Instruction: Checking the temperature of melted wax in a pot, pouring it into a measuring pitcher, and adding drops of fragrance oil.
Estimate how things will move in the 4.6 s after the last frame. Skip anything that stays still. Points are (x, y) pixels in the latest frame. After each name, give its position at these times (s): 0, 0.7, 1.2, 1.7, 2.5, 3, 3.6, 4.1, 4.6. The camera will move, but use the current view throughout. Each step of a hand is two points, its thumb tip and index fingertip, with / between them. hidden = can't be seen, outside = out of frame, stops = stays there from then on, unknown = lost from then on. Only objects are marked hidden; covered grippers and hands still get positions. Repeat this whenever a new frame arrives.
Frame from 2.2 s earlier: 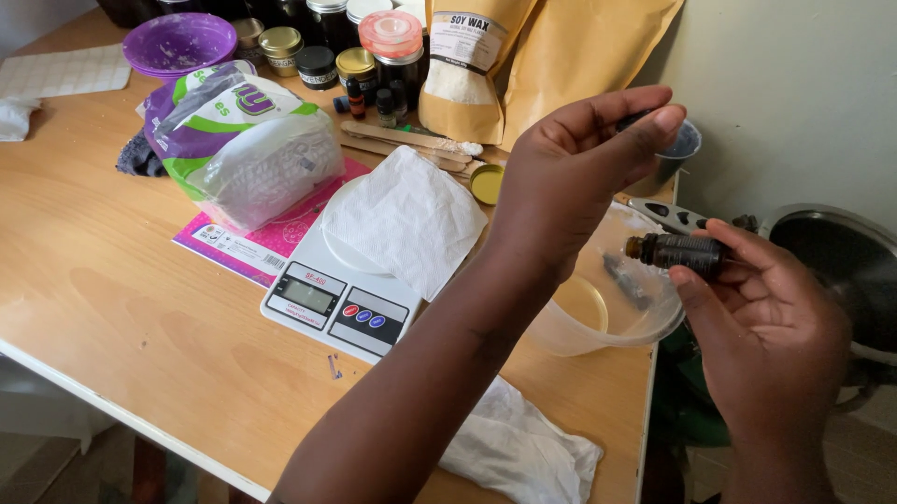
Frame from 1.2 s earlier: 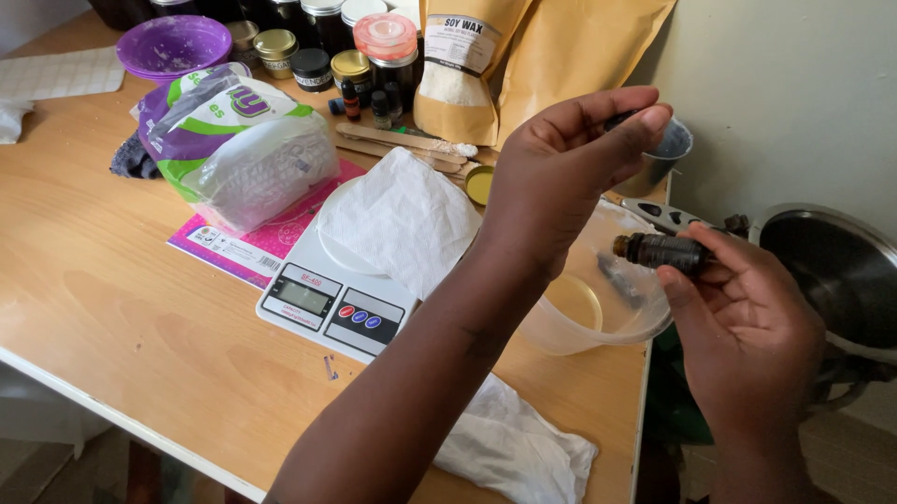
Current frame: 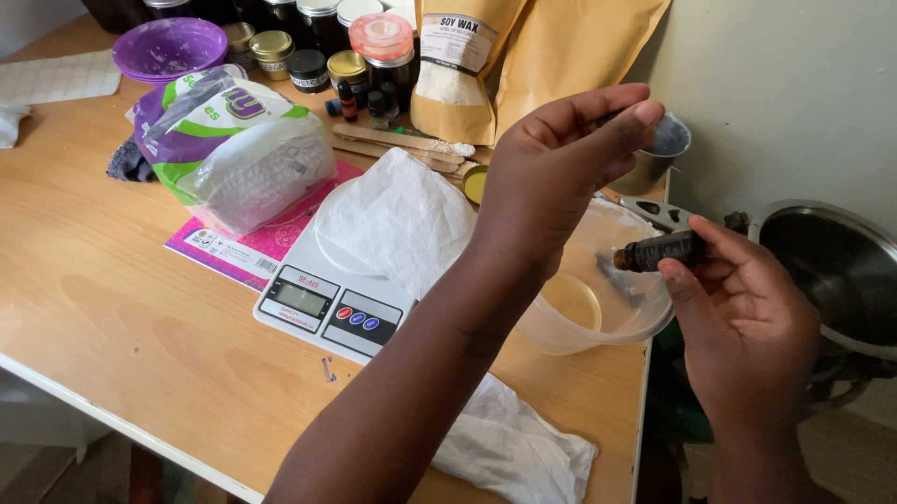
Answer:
small dark fragrance oil bottle: (660, 252) (669, 248) (715, 235) (736, 255) (707, 258) (726, 270) (733, 262) (755, 272) (514, 144)
black bottle cap: (614, 118) (669, 155) (711, 185) (739, 200) (701, 183) (725, 200) (720, 192) (753, 203) (512, 124)
left hand: (649, 110)/(648, 94) (639, 107)/(640, 91) (721, 165)/(709, 167) (765, 237)/(774, 198) (730, 199)/(733, 186) (754, 224)/(753, 199) (752, 215)/(747, 191) (775, 228)/(779, 198) (532, 119)/(520, 113)
right hand: (663, 265)/(696, 220) (683, 259)/(711, 227) (729, 274)/(726, 243) (774, 248)/(697, 269) (770, 262)/(680, 254) (785, 267)/(688, 269) (782, 270)/(690, 263) (786, 262)/(703, 309) (864, 255)/(780, 264)

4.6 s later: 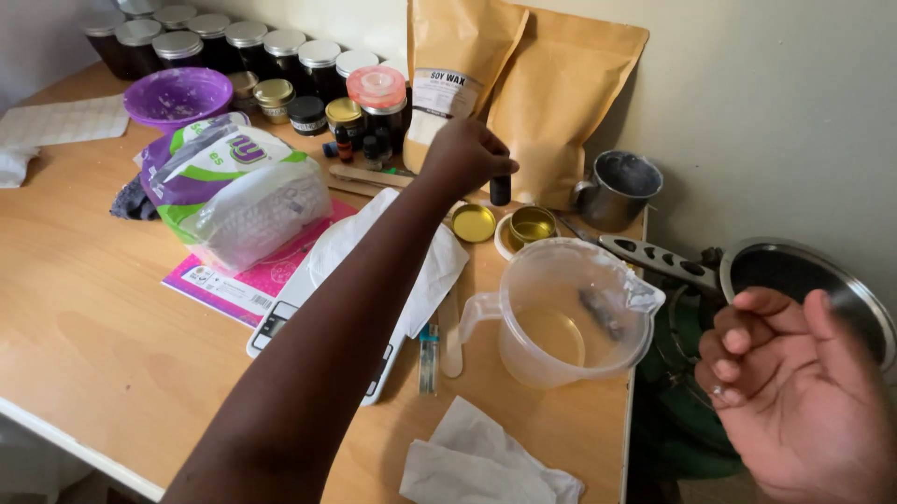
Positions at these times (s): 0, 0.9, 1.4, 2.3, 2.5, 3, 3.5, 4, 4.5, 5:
small dark fragrance oil bottle: (500, 189) (490, 192) (482, 195) stops
crumpled white paper towel: (485, 459) (485, 459) (485, 459) (621, 387) (679, 251) (640, 305) (743, 321) (831, 342) (864, 415) (558, 440)
left hand: (516, 168)/(506, 162) (551, 178)/(554, 163) (453, 144)/(583, 185) (453, 122)/(603, 159) (515, 155)/(650, 204) (727, 403)/(668, 134) (785, 452)/(794, 267) outside/(846, 398) outside/(832, 461) outside
right hand: (813, 298)/(741, 306) (761, 300)/(732, 299) (790, 301)/(756, 299) (619, 403)/(630, 354) (692, 293)/(705, 231) (703, 251)/(698, 301) (813, 238)/(734, 207) (868, 244)/(849, 366) (855, 320)/(842, 336) (760, 299)/(735, 331)

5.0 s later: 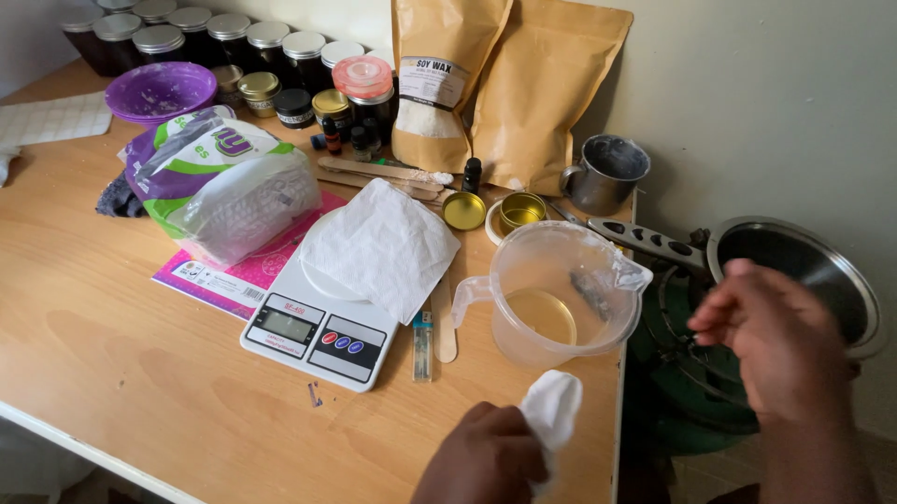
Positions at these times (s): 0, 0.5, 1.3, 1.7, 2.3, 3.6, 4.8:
clear plastic measuring pitcher: (561, 293) (561, 293) (561, 293) (561, 293) (574, 279) (508, 226) (570, 283)
crumpled white paper towel: (549, 413) (515, 432) (515, 432) (515, 432) (515, 432) (478, 445) (481, 440)
left hand: (536, 480)/(547, 476) (461, 354)/(435, 353) (452, 341)/(432, 334) (451, 321)/(432, 324) (485, 252)/(505, 254) (403, 215)/(426, 219) (479, 244)/(494, 246)
right hand: (741, 269)/(718, 301) (698, 272)/(682, 292) (713, 283)/(697, 307) (725, 282)/(707, 305) (681, 281)/(662, 252) (475, 430)/(464, 386) (657, 313)/(718, 231)

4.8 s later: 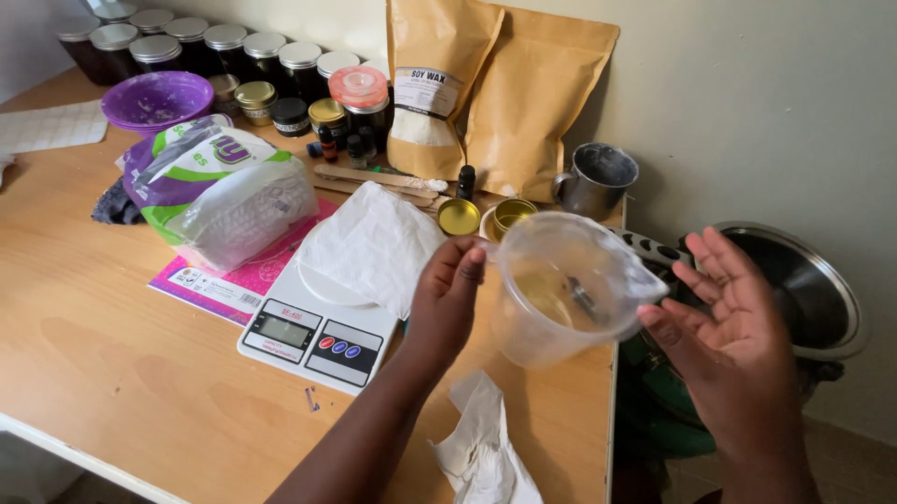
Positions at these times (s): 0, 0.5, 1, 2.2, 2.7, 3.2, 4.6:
clear plastic measuring pitcher: (563, 287) (579, 299) (562, 286) (561, 281) (568, 288) (568, 289) (560, 296)
right hand: (647, 315)/(704, 236) (704, 294)/(725, 236) (722, 285)/(704, 241) (728, 283)/(686, 257) (716, 285)/(669, 268) (728, 282)/(687, 255) (704, 291)/(661, 283)

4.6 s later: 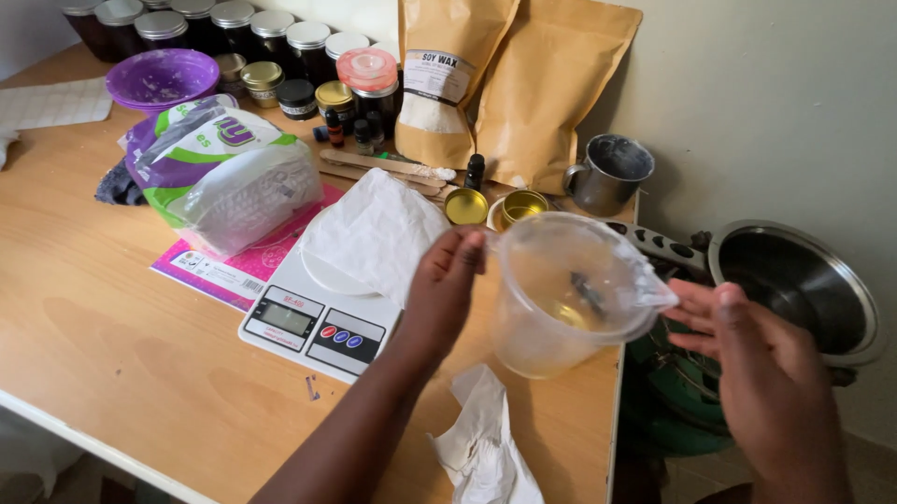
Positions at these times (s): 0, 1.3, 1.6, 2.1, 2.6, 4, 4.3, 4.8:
clear plastic measuring pitcher: (568, 291) (469, 198) (453, 178) (519, 215) (597, 295) (552, 207) (553, 210) (566, 207)
gold candle tin: (524, 207) (536, 214) (527, 201) (536, 303) stops
left hand: (477, 236)/(492, 244) (352, 200)/(378, 200) (329, 196)/(360, 195) (393, 203)/(417, 194) (504, 199)/(531, 206) (501, 245)/(484, 223) (506, 248)/(490, 229) (517, 256)/(503, 246)
right hand: (722, 292)/(674, 282) (540, 206)/(536, 217) (547, 209)/(536, 218) (611, 271)/(594, 266) (672, 239)/(633, 231) (604, 225)/(612, 205) (613, 242)/(611, 207) (619, 261)/(623, 214)

